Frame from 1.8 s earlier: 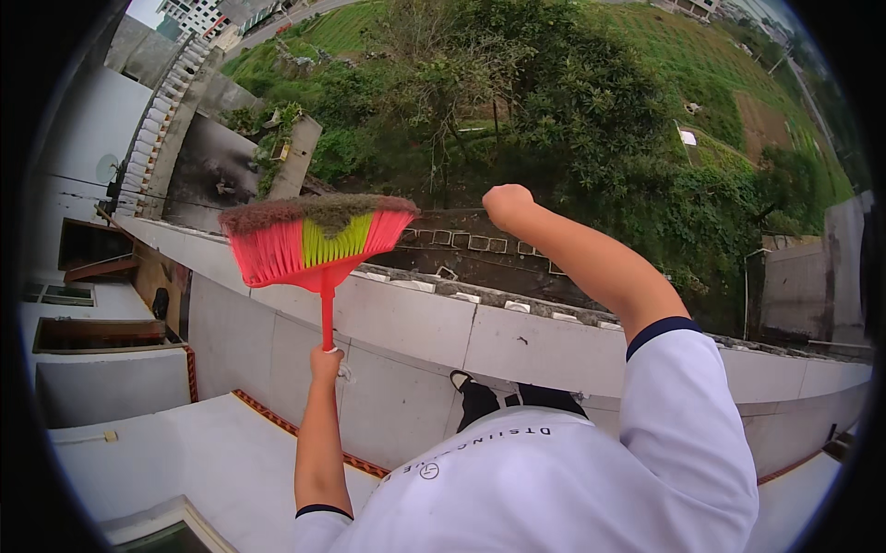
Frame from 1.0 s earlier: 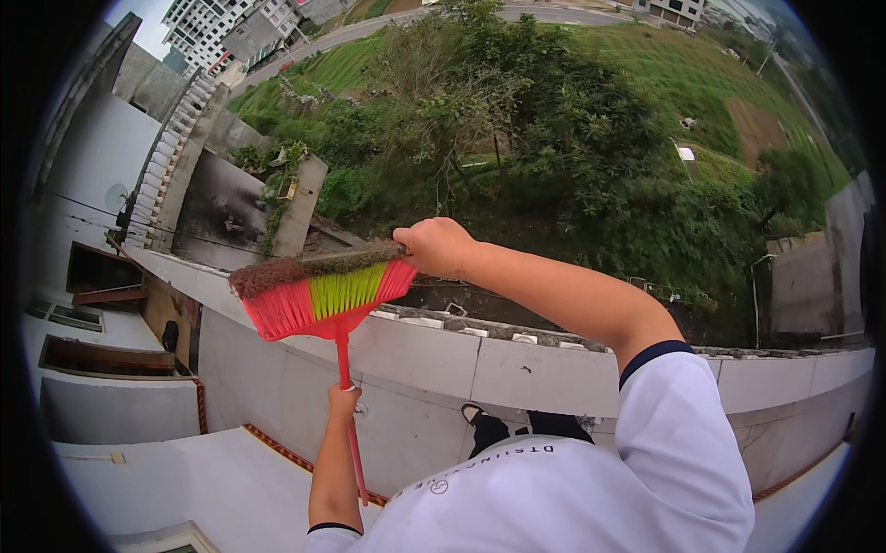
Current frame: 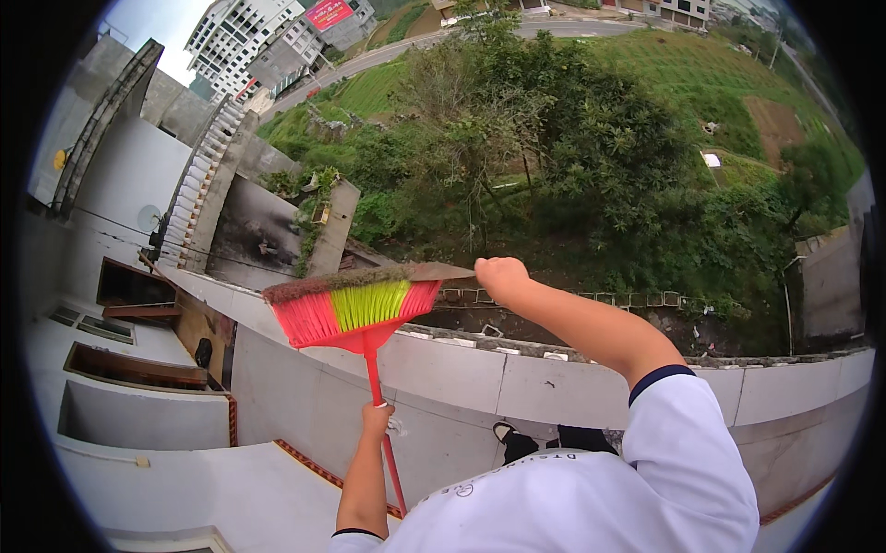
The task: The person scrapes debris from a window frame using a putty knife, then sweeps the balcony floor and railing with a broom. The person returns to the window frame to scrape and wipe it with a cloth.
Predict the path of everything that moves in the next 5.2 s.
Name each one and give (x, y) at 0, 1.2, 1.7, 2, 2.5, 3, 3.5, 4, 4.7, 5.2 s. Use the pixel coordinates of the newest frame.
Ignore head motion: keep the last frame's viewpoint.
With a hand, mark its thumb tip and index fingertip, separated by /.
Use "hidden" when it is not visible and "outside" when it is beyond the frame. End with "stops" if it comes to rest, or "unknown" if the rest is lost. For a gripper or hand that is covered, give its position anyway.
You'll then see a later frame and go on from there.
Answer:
red broom with pink and green bristles: (371, 359) (327, 410) (357, 550) outside outside hidden outside hidden hidden hidden
putty knife with wooden handle: (457, 272) (363, 392) outside outside outside outside outside hidden hidden hidden
small crumpled white cloth: (392, 422) (404, 471) hidden hidden hidden hidden hidden hidden hidden outside
left hand: (393, 410)/(389, 413) (384, 455)/(377, 453) outside outside outside outside outside outside unknown
right hand: (491, 280)/(487, 274) (396, 430)/(396, 421) outside outside outside outside outside unknown

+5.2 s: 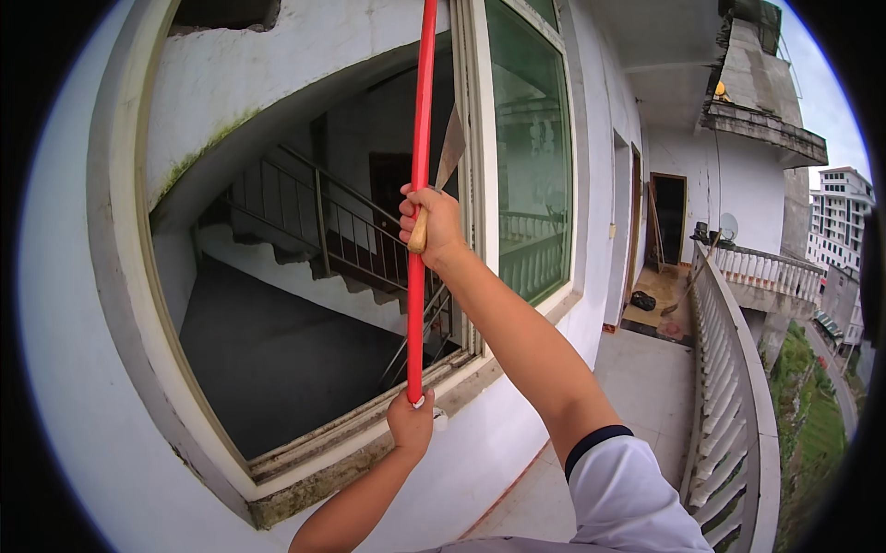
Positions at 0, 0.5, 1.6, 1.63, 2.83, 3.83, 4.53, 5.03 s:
red broom with pink and green bristles: (421, 159) (420, 195) (418, 219) (416, 229) (407, 344) (441, 411) (419, 384) (354, 290)
putty knife with wooden handle: (444, 169) (440, 240) (437, 266) (432, 281) (388, 398) (391, 485) (381, 470) (378, 191)
small crumpled white cloth: (436, 416) (434, 468) (426, 481) (421, 493) hidden hidden hidden outside
left hand: (430, 390)/(423, 394) (431, 447)/(423, 453) (424, 463)/(417, 470) (418, 477)/(411, 483) outside unknown
right hand: (411, 195)/(408, 192) (406, 275)/(408, 268) (403, 299)/(404, 292) (397, 320)/(399, 312) (354, 434)/(362, 433) (360, 508)/(366, 509) (359, 493)/(366, 493) (346, 235)/(355, 232)

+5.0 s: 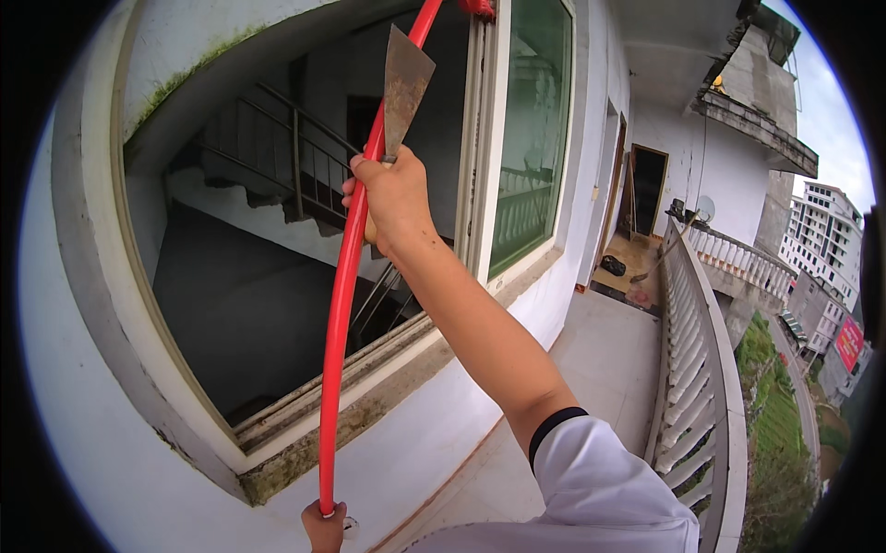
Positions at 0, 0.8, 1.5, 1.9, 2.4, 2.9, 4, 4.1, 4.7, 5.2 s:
red broom with pink and green bristles: (354, 228) (425, 311) (341, 138) (394, 155) (421, 258) (362, 218) (233, 304) (249, 307) (215, 315) (277, 288)
putty knife with wooden handle: (399, 118) (385, 425) (380, 47) (385, 232) (387, 460) (374, 283) (261, 388) (270, 332) (240, 345) (295, 379)
small crumpled white cloth: (349, 525) (341, 481) (335, 424) (365, 493) (356, 507) (348, 520) outside outside outside hidden
left hand: (342, 506)/(339, 510) outside (327, 386)/(319, 396) (355, 474)/(346, 478) outside (336, 510)/(330, 514) outside outside (333, 551)/outside outside
right hand: (358, 164)/(365, 162) (362, 457)/(368, 449) (340, 100)/(353, 93) (350, 285)/(356, 269) (360, 502)/(353, 492) (342, 346)/(335, 331) (259, 436)/(244, 421) (254, 378)/(241, 361) (232, 383)/(220, 371) (282, 420)/(279, 412)

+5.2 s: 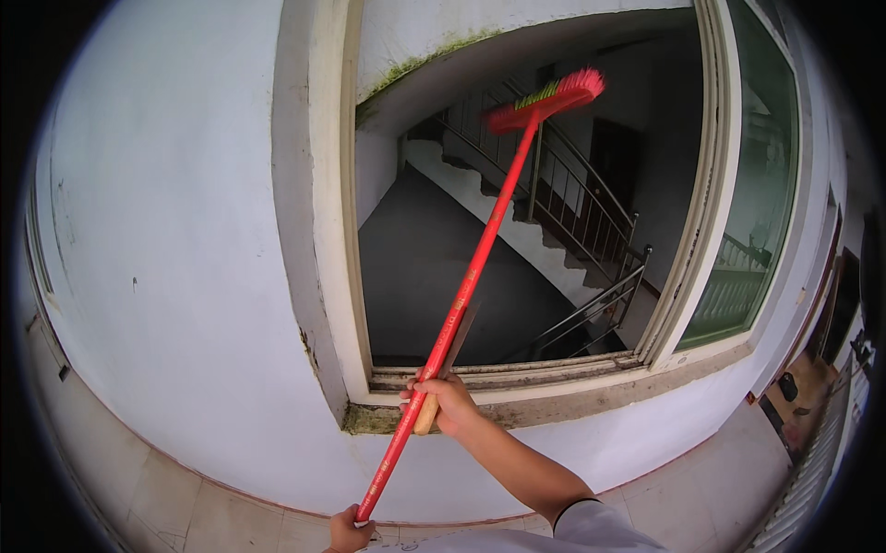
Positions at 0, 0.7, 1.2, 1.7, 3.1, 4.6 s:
red broom with pink and green bristles: (473, 274) (617, 215) (640, 128) (615, 267) (645, 444) (651, 507)
putty knife with wooden handle: (450, 357) (571, 322) (656, 131) (505, 415) (544, 495) (656, 526)
small crumpled white cloth: hidden hidden (512, 426) hidden hidden (467, 496)
left hand: (371, 522)/(364, 519) (424, 486)/(421, 480) (532, 406)/(530, 391) (399, 511)/(401, 506) (341, 511)/(343, 507) (476, 492)/(470, 485)
right hand: (417, 383)/(419, 376) (516, 342)/(525, 334) (620, 165)/(619, 170) (467, 423)/(474, 421) (506, 491)/(515, 492) (644, 511)/(643, 513)

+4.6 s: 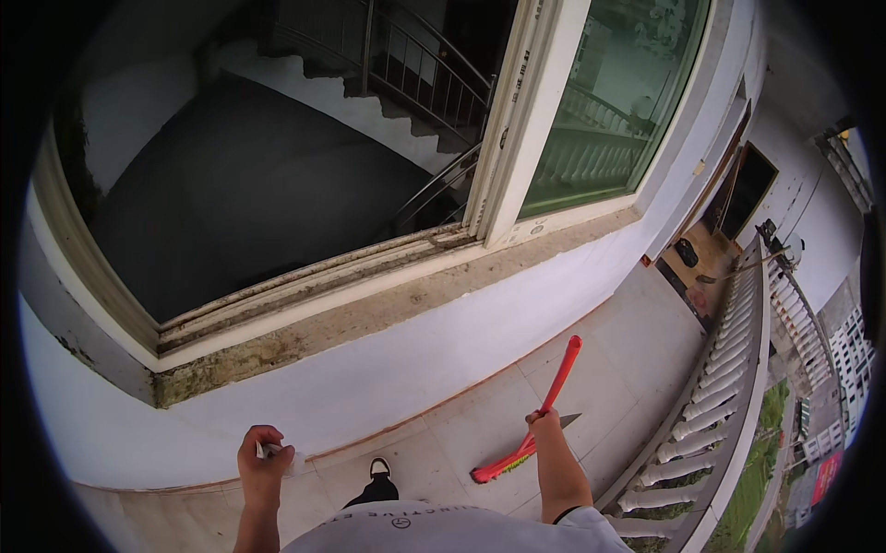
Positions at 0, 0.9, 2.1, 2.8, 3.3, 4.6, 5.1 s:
red broom with pink and green bristles: (551, 398) (519, 371) (512, 347) stops
putty knife with wooden handle: (562, 422) (534, 385) (497, 264) (474, 184) (514, 275) (554, 345) (558, 340)
small crumpled white cloth: (281, 456) (279, 373) (294, 341) (300, 344) (281, 326) (478, 229) (462, 218)
left hand: (290, 449)/(280, 443) (276, 376)/(275, 370) (295, 362)/(300, 344) (305, 364)/(307, 348) (278, 331)/(273, 315) (473, 236)/(481, 232) (461, 222)/(463, 213)
right hand: (544, 405)/(542, 408) (515, 384)/(513, 384) (526, 311)/(510, 272) (466, 174)/(471, 190) (541, 263)/(534, 276) (572, 342)/(578, 347) (578, 339)/(581, 343)

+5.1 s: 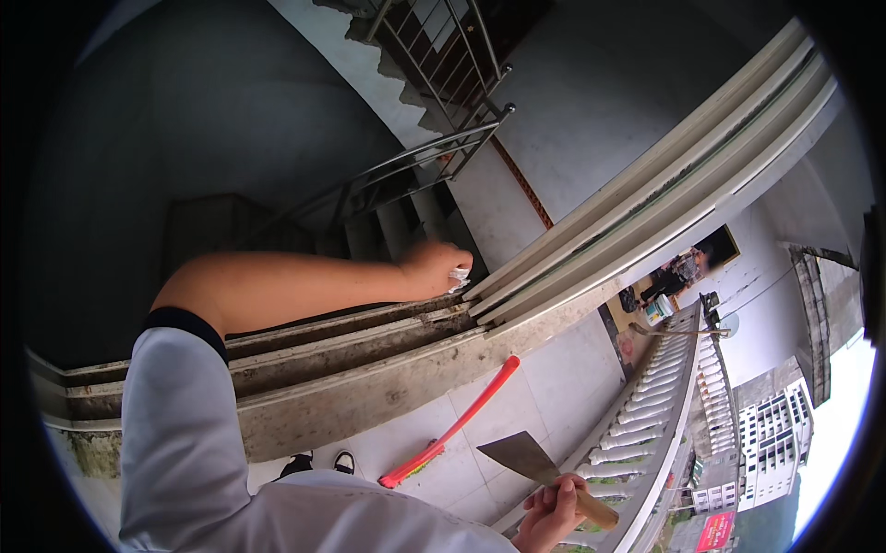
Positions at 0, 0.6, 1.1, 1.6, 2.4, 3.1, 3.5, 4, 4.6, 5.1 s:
putty knife with wooden handle: (544, 473) (536, 468) (531, 466) (532, 468) (520, 460) (525, 460) (525, 462) (544, 450) (546, 449) (535, 447)
small crumpled white cloth: (458, 278) (451, 299) (440, 285) (437, 298) (413, 293) (447, 293) (433, 295) (404, 301) (452, 302) (438, 298)
left hand: (456, 282)/(462, 271) (442, 320)/(449, 305) (432, 293)/(442, 289) (426, 298)/(447, 295) (410, 290)/(424, 296) (428, 299)/(445, 298) (422, 288)/(446, 300) (393, 293)/(427, 298) (442, 296)/(452, 299) (425, 304)/(452, 298)
right hand: (567, 480)/(566, 481) (557, 474)/(553, 475) (548, 470)/(543, 472) (541, 471)/(536, 470) (522, 463)/(516, 463) (537, 465)/(533, 466) (536, 466)/(533, 466) (571, 465)/(560, 461) (568, 468)/(556, 459) (554, 459)/(546, 456)

